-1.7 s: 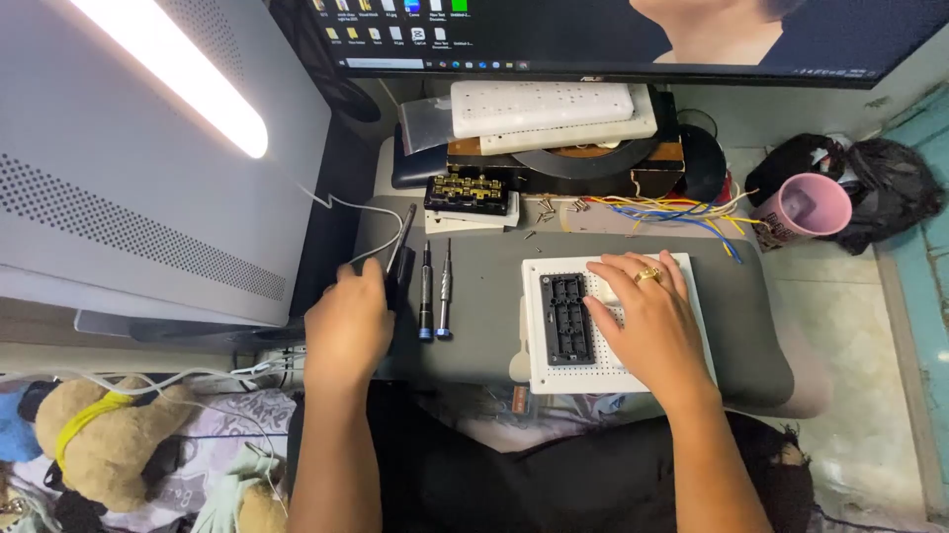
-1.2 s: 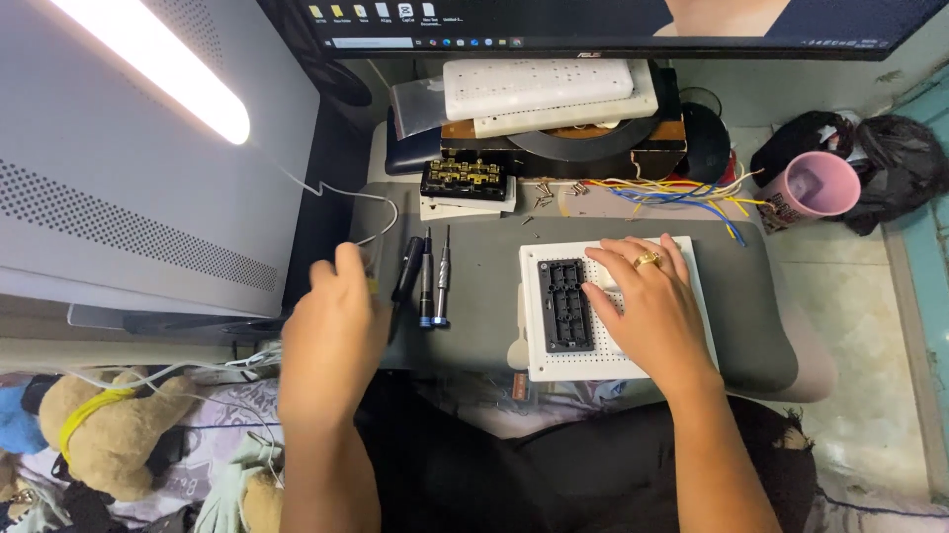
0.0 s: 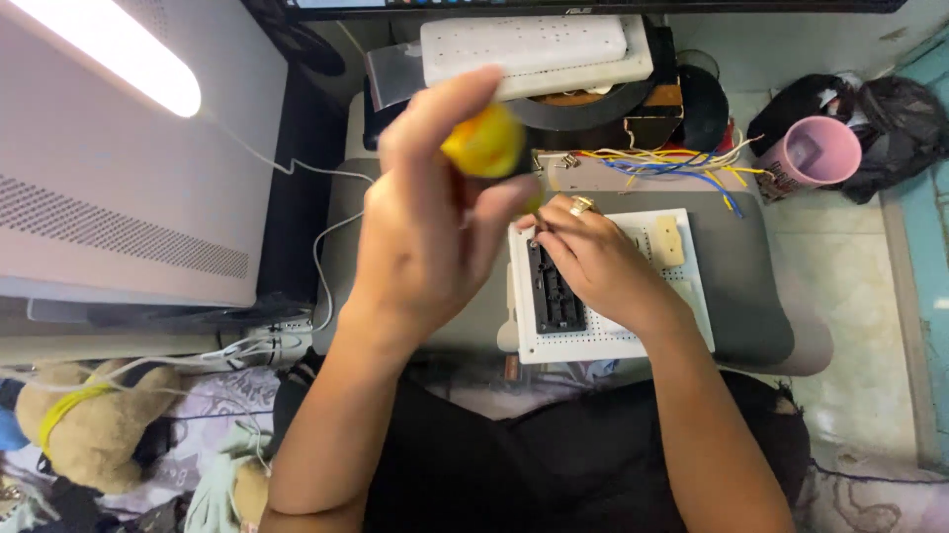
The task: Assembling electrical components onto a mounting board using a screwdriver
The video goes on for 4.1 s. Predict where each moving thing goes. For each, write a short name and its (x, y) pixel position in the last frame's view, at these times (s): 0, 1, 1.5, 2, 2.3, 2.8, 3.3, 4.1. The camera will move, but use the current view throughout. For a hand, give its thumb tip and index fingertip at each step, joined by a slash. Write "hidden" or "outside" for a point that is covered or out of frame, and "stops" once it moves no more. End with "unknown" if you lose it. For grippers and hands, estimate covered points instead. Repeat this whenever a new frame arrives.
yellow and black screwdriver: (497, 155) (573, 132) (570, 129) (561, 131) (566, 139) (562, 156) (594, 146) (597, 142)
left hand: (518, 180)/(478, 95) (577, 146)/(600, 74) (612, 148)/(591, 76) (598, 145)/(592, 87) (610, 149)/(600, 85) (619, 161)/(605, 93) (597, 162)/(647, 96) (643, 161)/(647, 78)
right hand: (543, 235)/(530, 236) (532, 239)/(533, 239) (539, 237)/(533, 243) (536, 244)/(527, 239) (537, 241)/(530, 245) (546, 240)/(545, 248) (547, 240)/(546, 247) (550, 241)/(554, 251)

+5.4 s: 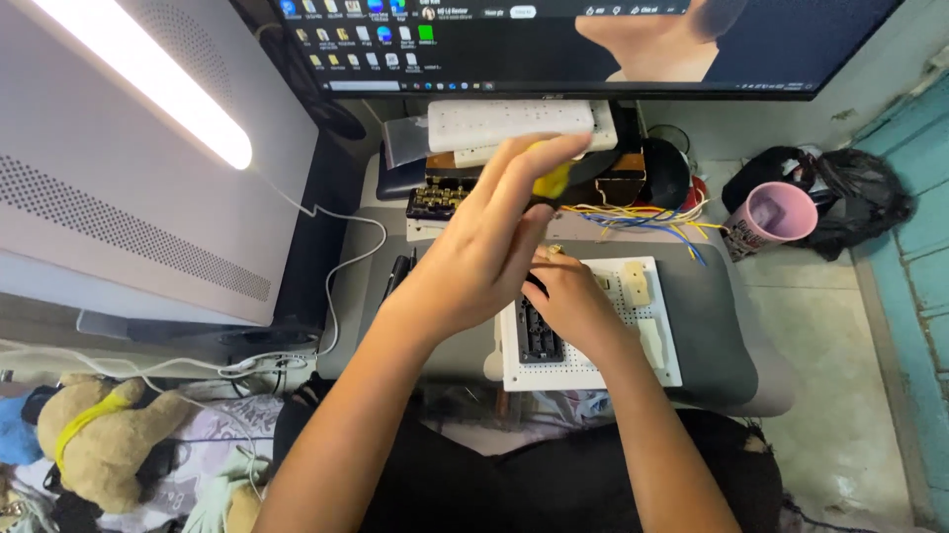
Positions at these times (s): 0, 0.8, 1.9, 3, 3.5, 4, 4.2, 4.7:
yellow and black screwdriver: (546, 190) (539, 207) (554, 197) (552, 194) (489, 238) (362, 262) stops
left hand: (537, 203)/(584, 147) (579, 214)/(562, 156) (565, 214)/(566, 165) (553, 216)/(579, 164) (513, 251)/(487, 195) (369, 274)/(281, 249) (367, 270)/(279, 250) (371, 274)/(286, 256)
right hand: (525, 281)/(512, 270) (526, 278)/(529, 288) (526, 281)/(524, 284) (531, 285)/(531, 287) (518, 284)/(526, 278) (520, 277)/(508, 268) (522, 279)/(513, 266) (527, 280)/(516, 263)

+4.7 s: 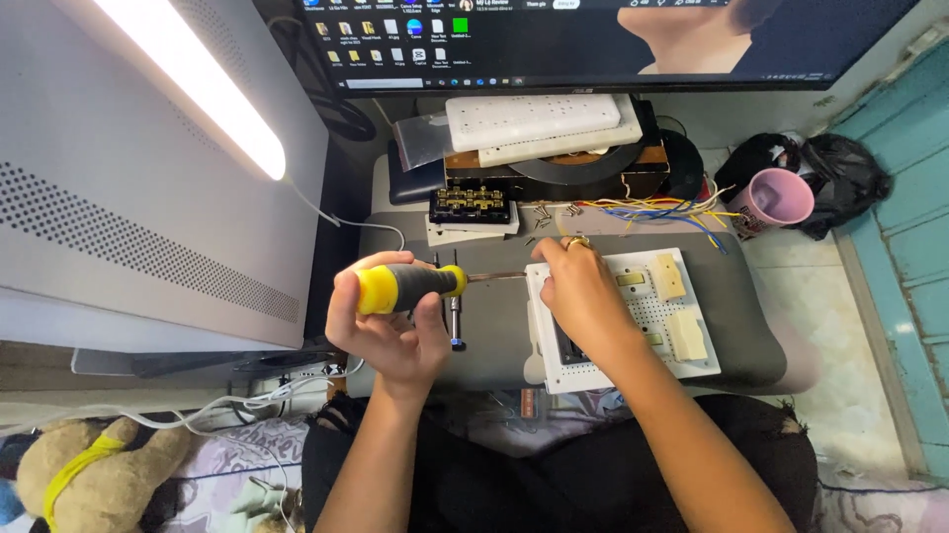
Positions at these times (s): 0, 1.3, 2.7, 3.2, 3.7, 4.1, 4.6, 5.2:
yellow and black screwdriver: (426, 283) (411, 286) (605, 309) (617, 310) (662, 320) (614, 315) (645, 322) (635, 321)
left hand: (433, 289)/(347, 277) (433, 302)/(327, 315) (612, 340)/(605, 279) (639, 331)/(635, 290) (643, 335)/(672, 300) (645, 345)/(611, 305) (622, 346)/(644, 325) (633, 352)/(653, 304)
right hand: (557, 280)/(544, 263) (504, 289)/(499, 278) (569, 363)/(568, 353) (569, 361)/(565, 351) (559, 357)/(607, 354) (573, 350)/(577, 343) (571, 354)/(574, 337) (564, 357)/(566, 315)

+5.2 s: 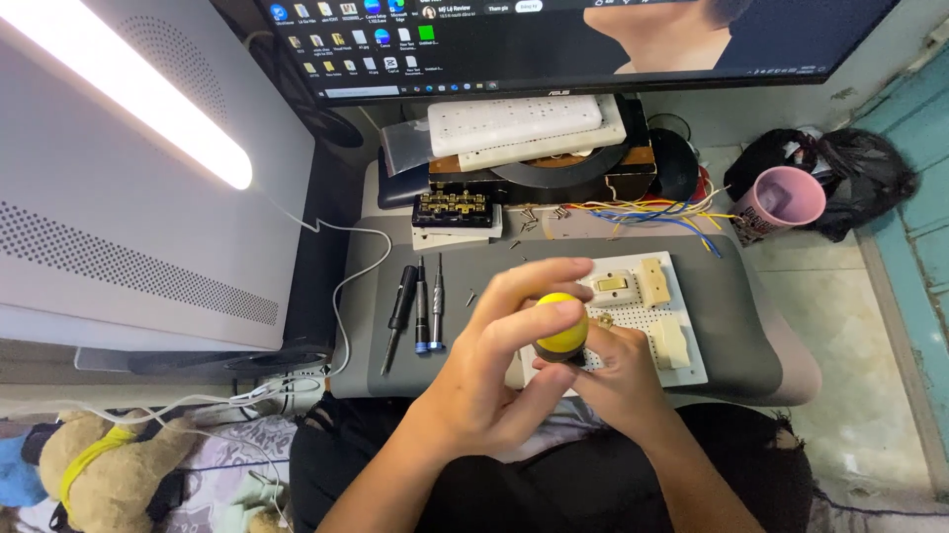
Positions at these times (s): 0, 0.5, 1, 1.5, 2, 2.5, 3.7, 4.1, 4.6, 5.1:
yellow and black screwdriver: (560, 330) (550, 359) (556, 344) (555, 324) (578, 333) (576, 318) (547, 336) (530, 342) (471, 343) (438, 346)
left hand: (563, 361)/(573, 313) (597, 383)/(576, 326) (584, 367)/(569, 321) (589, 343)/(551, 302) (575, 364)/(584, 311) (556, 348)/(567, 299) (579, 363)/(540, 308) (574, 370)/(531, 332) (506, 354)/(436, 336) (471, 356)/(387, 323)
right hand: (537, 362)/(539, 319) (563, 376)/(554, 368) (544, 369)/(560, 373) (563, 354)/(558, 334) (551, 352)/(546, 345) (548, 359)/(542, 352) (556, 368)/(563, 365) (552, 366)/(533, 341) (549, 365)/(560, 370) (591, 368)/(576, 381)

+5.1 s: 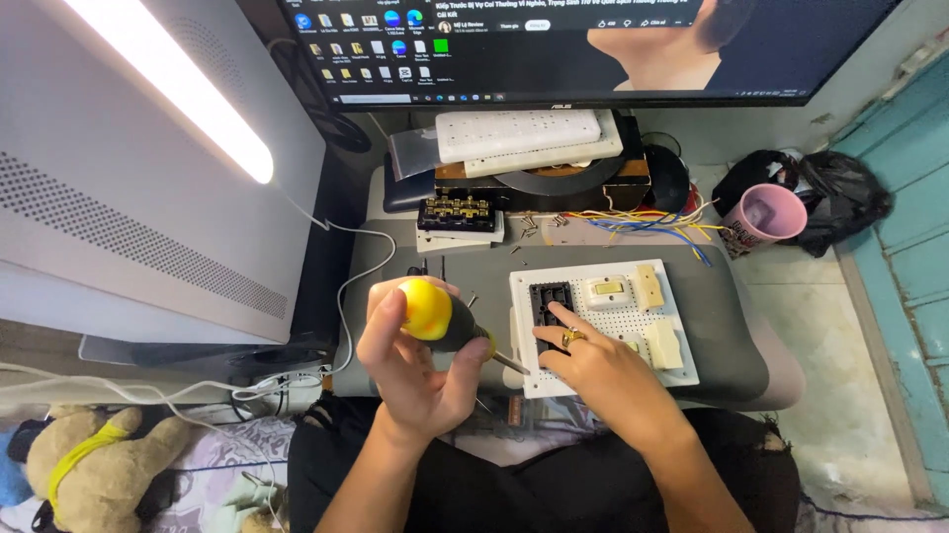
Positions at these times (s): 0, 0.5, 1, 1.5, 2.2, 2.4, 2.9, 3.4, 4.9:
yellow and black screwdriver: (452, 326) (415, 291) (401, 283) (383, 268) (390, 265) (391, 287) stops
plain black socket base: (552, 312) (552, 312) (552, 312) (552, 312) (552, 312) (552, 312) (552, 312) (545, 319) (487, 136)
black socket base with brass contacts: (457, 213) (457, 213) (457, 213) (457, 213) (457, 213) (457, 213) (457, 213) (457, 213) (441, 231)
left hand: (481, 339)/(407, 301) (412, 280)/(337, 226) (395, 259)/(337, 207) (397, 266)/(372, 229) (404, 275)/(384, 234) (402, 265)/(389, 228) (397, 254)/(407, 228) (403, 262)/(415, 239) (431, 261)/(417, 217)
right hand: (587, 366)/(572, 377) (578, 362)/(565, 368) (536, 352)/(537, 359) (530, 360)/(537, 352) (537, 362)/(541, 351) (535, 357)/(539, 347) (473, 305)/(471, 294) (533, 330)/(561, 287) (495, 148)/(482, 134)

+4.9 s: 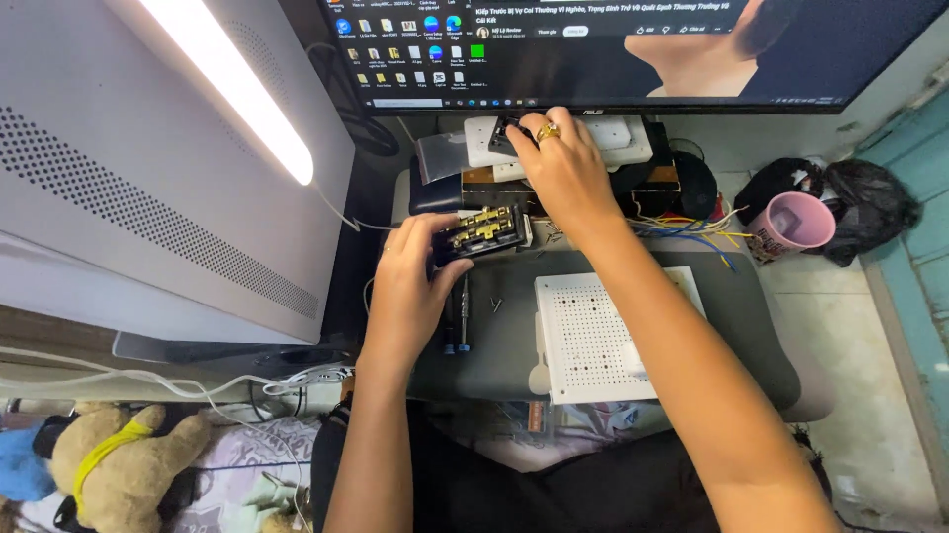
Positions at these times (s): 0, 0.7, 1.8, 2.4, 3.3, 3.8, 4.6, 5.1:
plain black socket base: (519, 139) (538, 131) (538, 131) (538, 131) (538, 131) (538, 131) (538, 131) hidden
black socket base with brass contacts: (479, 232) (548, 311) (564, 312) (592, 319) (594, 325) (597, 323) (585, 318) (585, 318)
left hand: (468, 263)/(456, 218) (524, 327)/(538, 286) (564, 367)/(566, 269) (580, 382)/(593, 283) (579, 390)/(587, 283) (580, 388)/(590, 281) (472, 276)/(481, 271) (503, 299)/(491, 291)
right hand: (529, 151)/(516, 137) (560, 310)/(550, 287) (679, 304)/(689, 282) (629, 344)/(605, 306) (598, 439)/(577, 448) unknown

